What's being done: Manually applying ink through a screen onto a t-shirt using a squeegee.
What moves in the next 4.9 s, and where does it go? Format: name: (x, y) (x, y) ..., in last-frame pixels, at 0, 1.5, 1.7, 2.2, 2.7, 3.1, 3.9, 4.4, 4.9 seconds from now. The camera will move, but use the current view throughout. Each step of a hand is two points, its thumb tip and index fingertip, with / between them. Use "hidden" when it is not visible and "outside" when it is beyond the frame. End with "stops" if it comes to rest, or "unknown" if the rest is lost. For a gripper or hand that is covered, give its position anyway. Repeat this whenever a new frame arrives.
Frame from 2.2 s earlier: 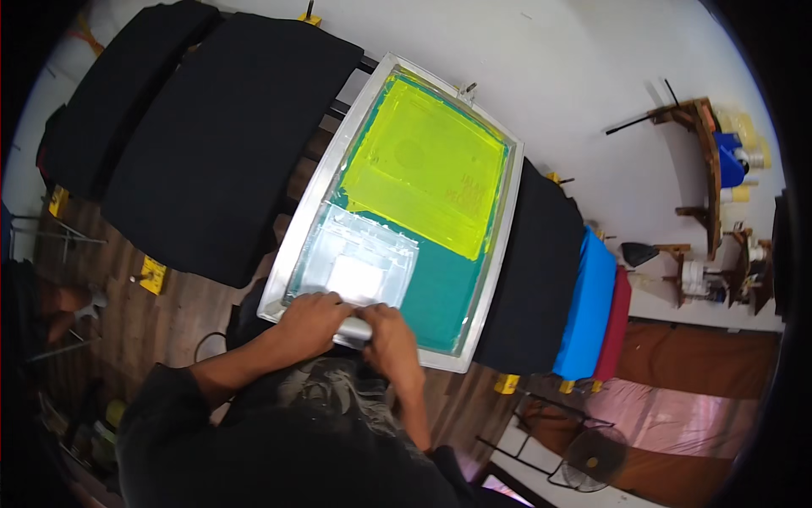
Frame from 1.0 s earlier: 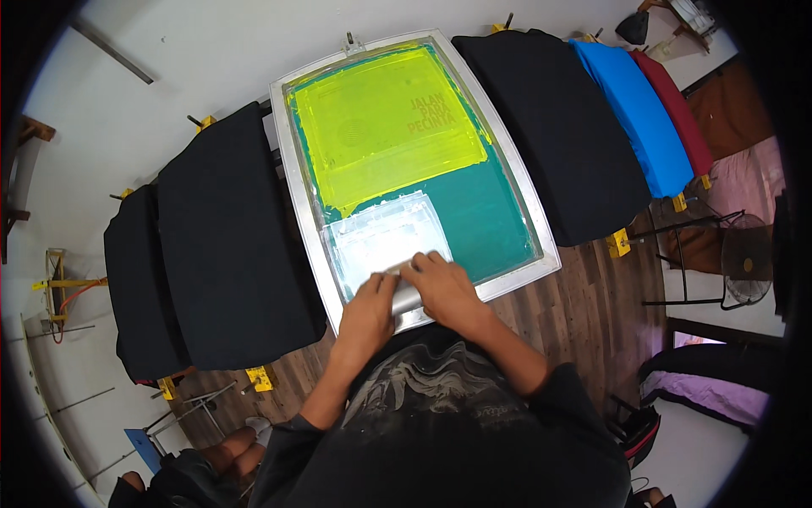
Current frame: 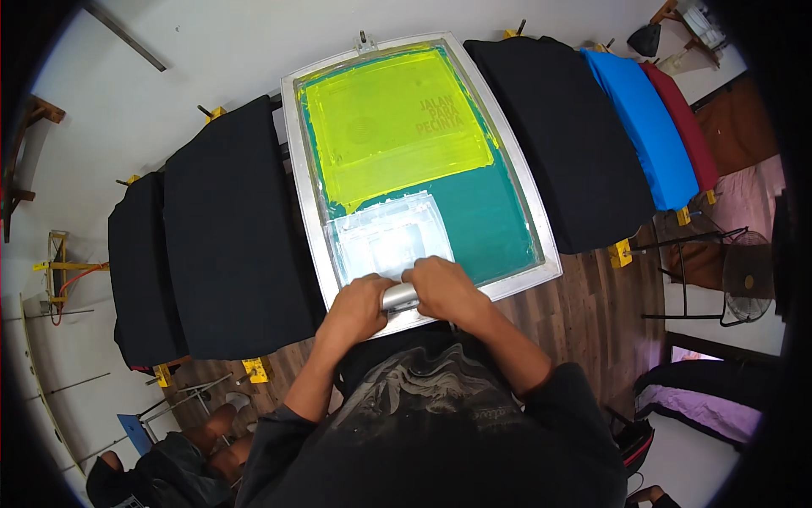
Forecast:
aluminium-handled squeegee: (400, 296) (395, 255) (396, 257) (404, 282) (386, 213) (386, 207) (410, 289) (400, 252) (414, 310)
left hand: (381, 310)/(396, 287) (373, 267)/(385, 244) (375, 266)/(384, 246) (384, 299)/(394, 271) (367, 231)/(371, 218) (368, 229)/(368, 214) (386, 307)/(394, 297) (377, 265)/(392, 248) (391, 324)/(403, 297)
right hand: (424, 299)/(410, 285) (420, 251)/(400, 241) (419, 251)/(401, 239) (433, 283)/(410, 268) (410, 216)/(395, 205) (410, 215)/(404, 205) (434, 288)/(420, 278) (423, 250)/(410, 240) (439, 312)/(420, 294)

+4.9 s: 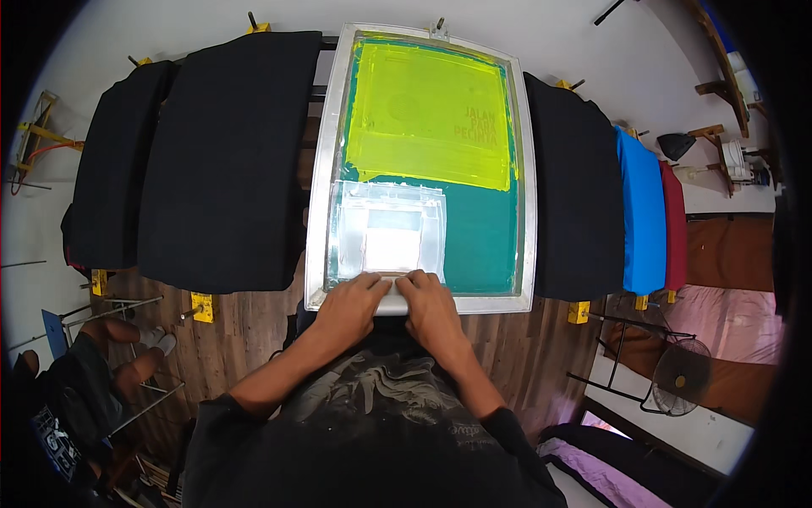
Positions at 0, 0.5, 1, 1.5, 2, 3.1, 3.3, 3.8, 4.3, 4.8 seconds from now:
aluminium-handled squeegee: (392, 296) (392, 263) (395, 230) (392, 292) (392, 250) (390, 262) (391, 261) (389, 268) (392, 271) (390, 275)
left hand: (365, 303)/(386, 280) (364, 271)/(387, 247) (370, 230)/(389, 218) (363, 299)/(384, 275) (363, 254)/(386, 230) (361, 274)/(386, 245) (362, 270)/(386, 242) (361, 277)/(386, 249) (365, 282)/(389, 253) (363, 287)/(386, 259)
right hand: (414, 306)/(403, 283) (412, 274)/(402, 253) (415, 237)/(407, 220) (413, 300)/(404, 280) (409, 251)/(403, 238) (412, 275)/(398, 249) (413, 272)/(400, 246) (406, 273)/(400, 255) (416, 279)/(401, 256) (410, 282)/(402, 265)

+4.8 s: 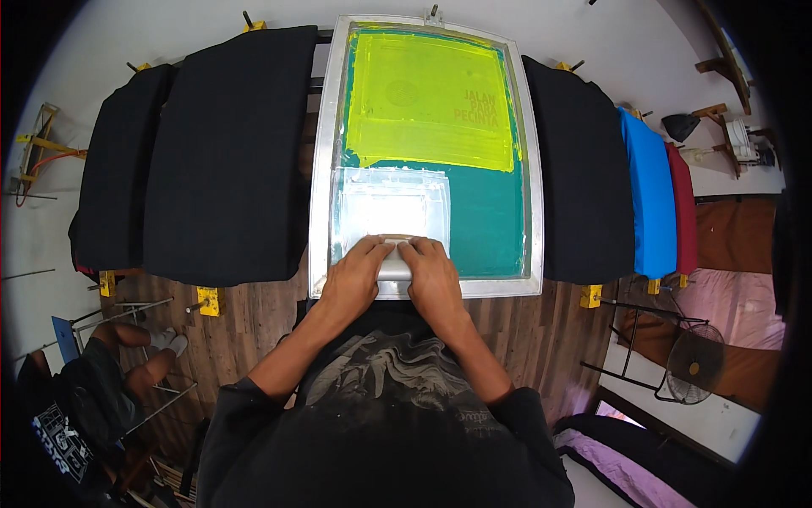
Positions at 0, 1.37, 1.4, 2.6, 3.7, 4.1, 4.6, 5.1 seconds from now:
aluminium-handled squeegee: (395, 260) (399, 279) (399, 279) (395, 238) (394, 256) (395, 263) (396, 271) (397, 284)
left hand: (368, 273)/(389, 244) (371, 286)/(393, 258) (371, 287)/(393, 259) (369, 249)/(388, 224) (365, 270)/(389, 237) (366, 277)/(390, 244) (369, 281)/(391, 253) (371, 292)/(392, 267)
right hand: (415, 267)/(406, 249) (420, 282)/(408, 263) (419, 285)/(408, 266) (412, 242)/(403, 225) (415, 264)/(403, 240) (419, 269)/(406, 246) (422, 283)/(406, 255) (420, 292)/(407, 270)

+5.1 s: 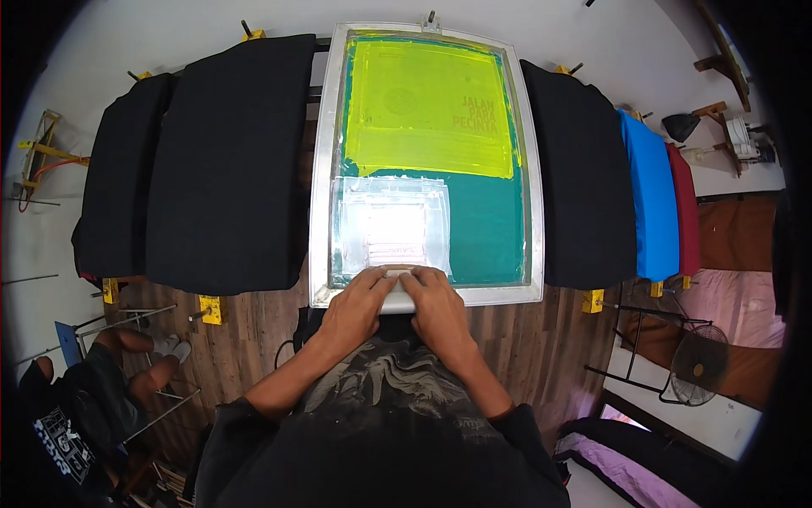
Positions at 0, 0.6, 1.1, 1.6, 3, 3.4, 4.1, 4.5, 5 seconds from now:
aluminium-handled squeegee: (397, 293) (402, 198) (398, 262) (404, 288) (405, 284) (391, 247) (395, 285) (391, 207) (388, 276)
left hand: (372, 301)/(393, 276) (375, 206)/(391, 197) (375, 267)/(391, 247) (375, 298)/(390, 276) (375, 294)/(394, 270) (373, 255)/(392, 245) (373, 298)/(393, 268) (369, 213)/(390, 201) (368, 289)/(388, 265)
right hand: (420, 301)/(407, 279) (421, 207)/(411, 195) (417, 274)/(405, 250) (433, 313)/(449, 274) (429, 313)/(447, 272) (415, 253)/(409, 239) (415, 294)/(407, 273) (409, 213)/(405, 208) (407, 285)/(404, 269)

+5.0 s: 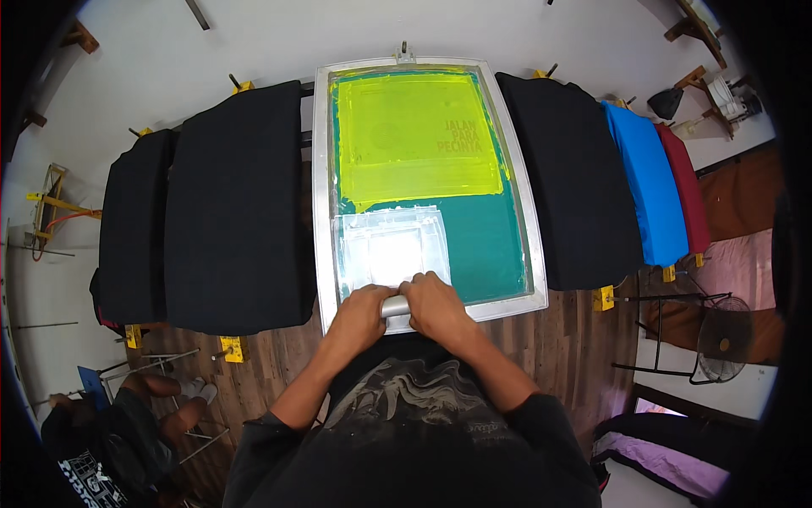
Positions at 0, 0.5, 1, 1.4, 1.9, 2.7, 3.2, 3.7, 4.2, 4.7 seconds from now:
aluminium-handled squeegee: (395, 304) (382, 219) (383, 246) (393, 304) (398, 254) (386, 221) (385, 222) (391, 240) (399, 269) (403, 293)
left hand: (377, 317)/(393, 292) (364, 229)/(378, 216) (367, 253)/(386, 232) (378, 313)/(393, 296) (379, 260)/(394, 245) (367, 234)/(380, 220) (365, 237)/(384, 223) (371, 257)/(388, 241) (377, 287)/(394, 267) (397, 325)/(397, 289)
right hand: (414, 310)/(408, 295) (400, 229)/(399, 214) (403, 243)/(399, 233) (412, 304)/(409, 297) (416, 254)/(408, 243) (404, 225)/(399, 217) (407, 234)/(403, 225) (414, 256)/(406, 243) (418, 280)/(415, 271) (425, 316)/(413, 283)

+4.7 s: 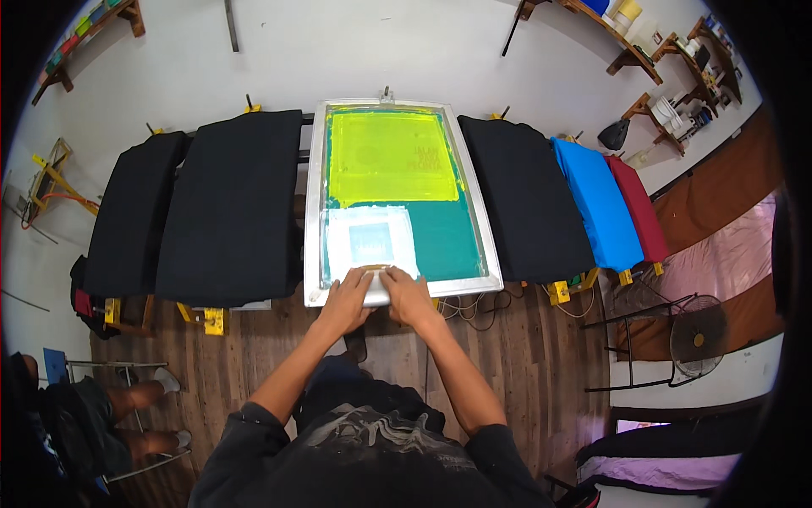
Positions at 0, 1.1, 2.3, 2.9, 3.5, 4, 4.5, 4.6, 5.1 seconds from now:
aluminium-handled squeegee: (374, 286) (375, 309) (366, 306) (363, 305) (368, 305) (376, 305) (372, 292) (360, 297) (289, 293)
aluminium-framed printing screen: (395, 193) (394, 199) (391, 197) (390, 197) (390, 196) (391, 195) (385, 187) (380, 184) (322, 178)
left hand: (369, 310)/(371, 275) (300, 285)/(290, 268) (301, 280)/(303, 272) (299, 281)/(301, 272) (305, 286)/(302, 275) (314, 288)/(307, 273) (293, 262)/(293, 254) (281, 262)/(281, 252) (221, 262)/(222, 247)
right hand: (394, 304)/(384, 273) (494, 277)/(500, 271) (492, 269)/(486, 263) (485, 274)/(481, 264) (489, 274)/(486, 262) (493, 270)/(489, 261) (508, 252)/(500, 261) (500, 267)/(495, 273) (448, 267)/(445, 266)

